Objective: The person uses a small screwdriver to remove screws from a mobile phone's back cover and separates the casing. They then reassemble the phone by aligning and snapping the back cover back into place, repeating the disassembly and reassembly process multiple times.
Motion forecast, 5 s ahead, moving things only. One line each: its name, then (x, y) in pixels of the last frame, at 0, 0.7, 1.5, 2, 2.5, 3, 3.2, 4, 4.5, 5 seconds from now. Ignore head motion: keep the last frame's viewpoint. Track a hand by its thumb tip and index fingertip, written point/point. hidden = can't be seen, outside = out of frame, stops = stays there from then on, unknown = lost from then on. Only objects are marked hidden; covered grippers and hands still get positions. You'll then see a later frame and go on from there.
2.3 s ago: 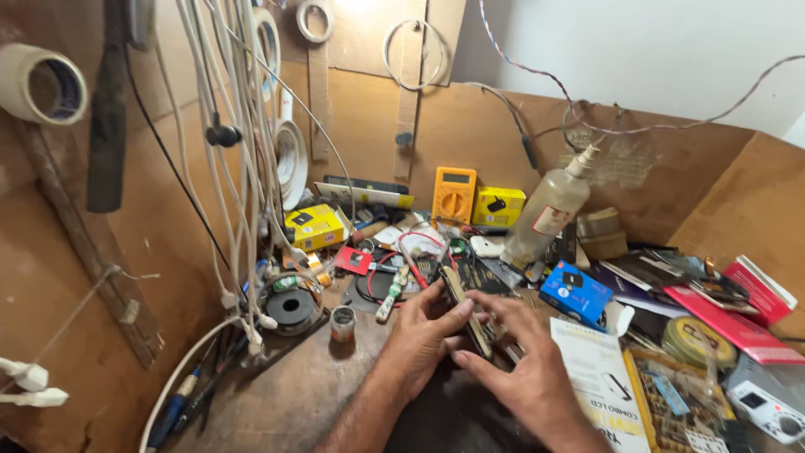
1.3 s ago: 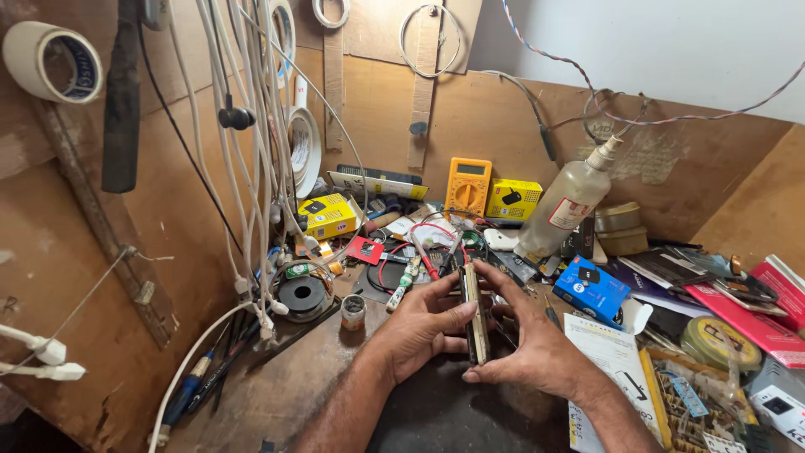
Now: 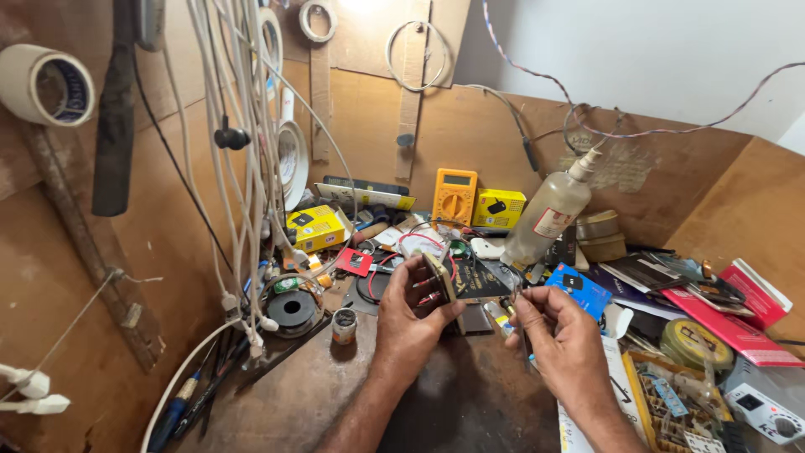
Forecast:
thin dark-handled metal tweezers: (522, 315) (491, 309) (478, 312) (478, 308) (477, 305) (462, 305) (460, 299) (452, 297) (471, 311) (509, 321)
left hand: (462, 306)/(432, 262) (461, 310)/(435, 265) (462, 307)/(437, 268) (461, 311)/(441, 271) (459, 306)/(444, 269) (458, 308)/(447, 268) (458, 305)/(445, 268) (464, 309)/(449, 268) (459, 307)/(448, 270) (460, 303)/(438, 267)
right hand: (518, 304)/(513, 306) (482, 311)/(485, 296) (466, 308)/(466, 292) (462, 303)/(467, 294) (467, 305)/(469, 297) (455, 306)/(459, 295) (457, 305)/(462, 294) (452, 311)/(457, 298) (462, 309)/(465, 295) (502, 313)/(504, 307)

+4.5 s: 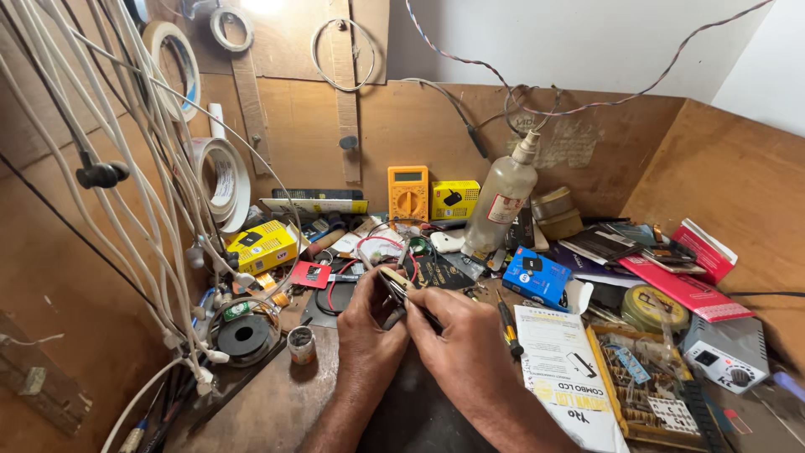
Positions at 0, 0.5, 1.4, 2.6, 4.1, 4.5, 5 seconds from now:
gold-edged phone body with circuit board: (395, 282) (391, 285) (400, 290) (401, 288) (423, 306) (422, 311) (422, 314)
black phone front cover with keypad: (389, 289) (385, 290) (396, 298) (394, 293) (418, 307) stops
thin dark-handled metal tweezers: (418, 310) (462, 311) hidden hidden hidden hidden hidden
left hand: (412, 304)/(395, 269) (411, 300)/(386, 266) (401, 296)/(386, 262) (404, 297)/(403, 273) (385, 284)/(393, 274) (385, 286)/(385, 284) (374, 281)/(395, 273)
right hand: (408, 309)/(409, 294) (454, 304)/(456, 297) (413, 332)/(423, 288) (425, 318)/(418, 295) (429, 313)/(424, 297) (411, 336)/(433, 291) (409, 339)/(434, 306)

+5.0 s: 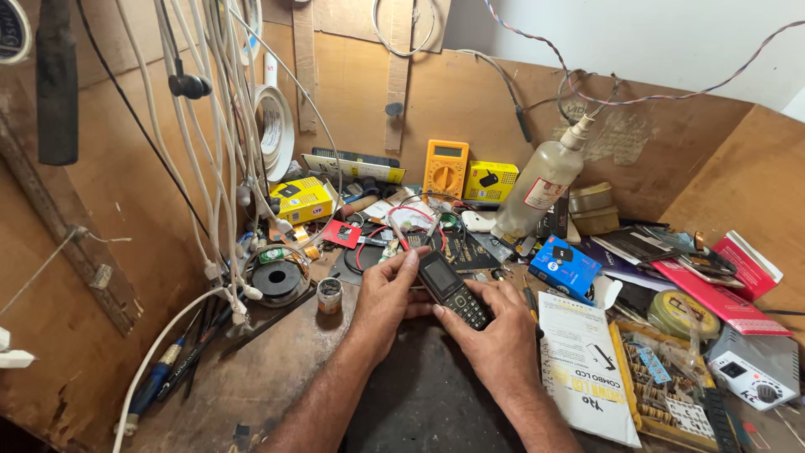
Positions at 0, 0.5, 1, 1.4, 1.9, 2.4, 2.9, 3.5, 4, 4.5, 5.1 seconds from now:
gold-edged phone body with circuit board: (454, 293) (452, 295) (452, 311) (452, 301) (450, 292) (453, 293) (447, 288) (446, 290) (446, 300) stops
black phone front cover with keypad: (454, 291) (452, 292) (462, 287) (493, 281) (474, 301) (475, 302) (472, 301) (471, 304) (496, 294) stops
left hand: (411, 254)/(431, 251) (411, 254)/(432, 250) (412, 255)/(434, 256) (417, 262)/(432, 256) (420, 266)/(433, 258) (421, 267)/(435, 257) (436, 277)/(434, 261) (436, 277)/(431, 259) (432, 275)/(428, 257) (430, 274)/(425, 258) (439, 283)/(424, 259)
right hand: (439, 314)/(468, 286) (438, 314)/(467, 288) (462, 292)/(481, 278) (496, 289)/(523, 278) (439, 299)/(461, 286) (439, 295)/(466, 292) (438, 299)/(465, 294) (439, 305)/(461, 291) (469, 282)/(489, 275) (486, 299)/(511, 284) (483, 301)/(509, 287)

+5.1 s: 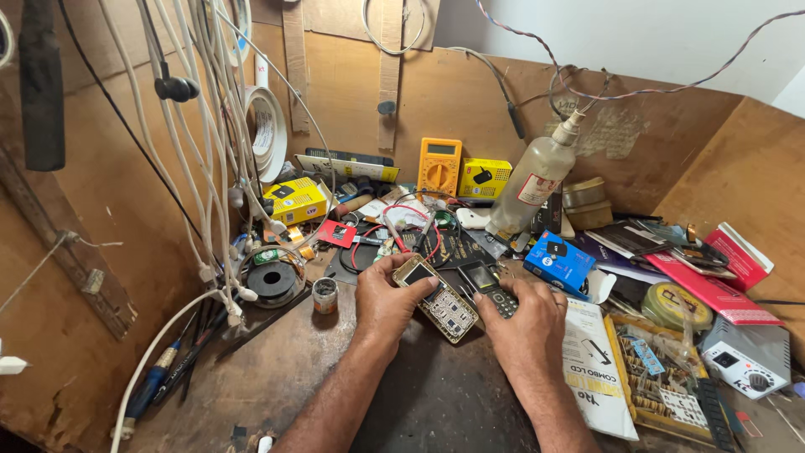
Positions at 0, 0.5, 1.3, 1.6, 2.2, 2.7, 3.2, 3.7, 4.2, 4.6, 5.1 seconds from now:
gold-edged phone body with circuit board: (436, 298) (436, 298) (435, 296) (435, 297) (439, 293) (440, 292) (437, 290) (437, 286) (446, 289) (457, 279) (457, 284)
black phone front cover with keypad: (488, 288) (492, 278) (438, 291) (439, 292) (440, 290) (440, 290) (436, 288) (432, 287) (441, 290) (447, 283) (451, 288)
left hand: (435, 282)/(419, 257) (431, 279)/(420, 257) (386, 244)/(418, 258) (394, 250)/(419, 255) (416, 260)/(421, 253) (429, 270)/(424, 250) (423, 269)/(420, 248) (420, 267)/(420, 246) (428, 271)/(429, 249) (428, 265)/(430, 247) (436, 257)/(438, 252)
right hand: (479, 299)/(504, 284) (482, 289)/(507, 279) (433, 311)/(449, 278) (432, 314)/(447, 278) (432, 311)/(447, 276) (434, 315)/(440, 276) (430, 313)/(452, 267) (444, 284)/(444, 276) (452, 282)/(451, 282) (451, 284)/(457, 275) (451, 292)/(457, 275)

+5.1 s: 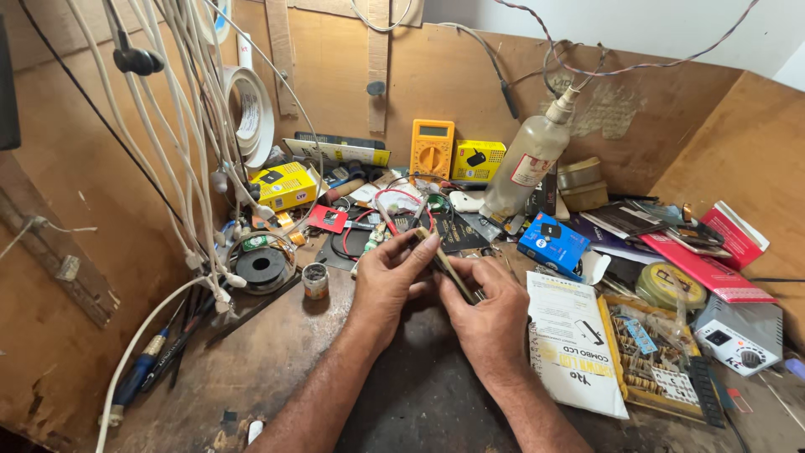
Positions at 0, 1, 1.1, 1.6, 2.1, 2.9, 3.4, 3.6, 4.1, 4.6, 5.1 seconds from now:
gold-edged phone body with circuit board: (449, 268) (417, 253) stops
black phone front cover with keypad: (443, 272) (413, 261) stops
thin dark-handled metal tweezers: hidden (472, 289) (475, 290) (459, 271) (452, 277) (450, 289) (465, 285) (480, 272) (477, 265) (449, 282) (447, 282)
left hand: (427, 241)/(430, 236) (399, 228)/(396, 216) (398, 228)/(397, 217) (397, 231)/(399, 221) (398, 230)/(401, 224) stops
right hand: (443, 277)/(448, 259) (465, 293)/(490, 292) (467, 293)/(486, 294) (455, 272)/(457, 259) (448, 280)/(450, 266) (444, 288)/(441, 272) (454, 278)/(454, 264) (475, 266)/(479, 258) (469, 265)/(469, 249) (440, 281)/(440, 265) (438, 281)/(438, 265)

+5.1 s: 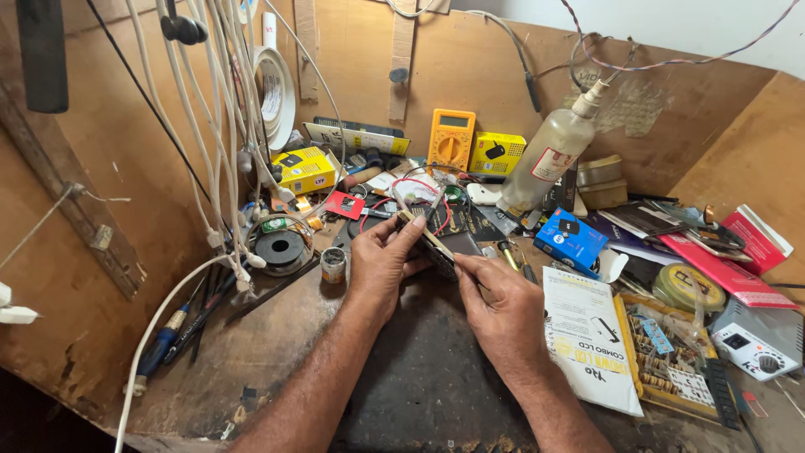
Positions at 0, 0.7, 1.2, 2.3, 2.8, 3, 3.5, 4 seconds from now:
gold-edged phone body with circuit board: (434, 242) (433, 242) (435, 241) (448, 247) (454, 254) (453, 260) (458, 263) (459, 264)
black phone front cover with keypad: (430, 249) (429, 249) (431, 249) (439, 249) (449, 255) (452, 257) (457, 260) (458, 262)
left hand: (418, 221)/(421, 218) (418, 220)/(421, 220) (417, 221)/(421, 219) (429, 225)/(421, 212) (423, 228)/(428, 220) (428, 232)/(425, 225) (423, 226)/(436, 229) (424, 230)/(437, 225)
right hand: (458, 272)/(459, 255) (459, 274)/(457, 256) (460, 273)/(458, 256) (454, 264)/(458, 254) (469, 256)/(471, 249) (438, 277)/(465, 239) (444, 277)/(470, 252) (442, 279)/(470, 253)

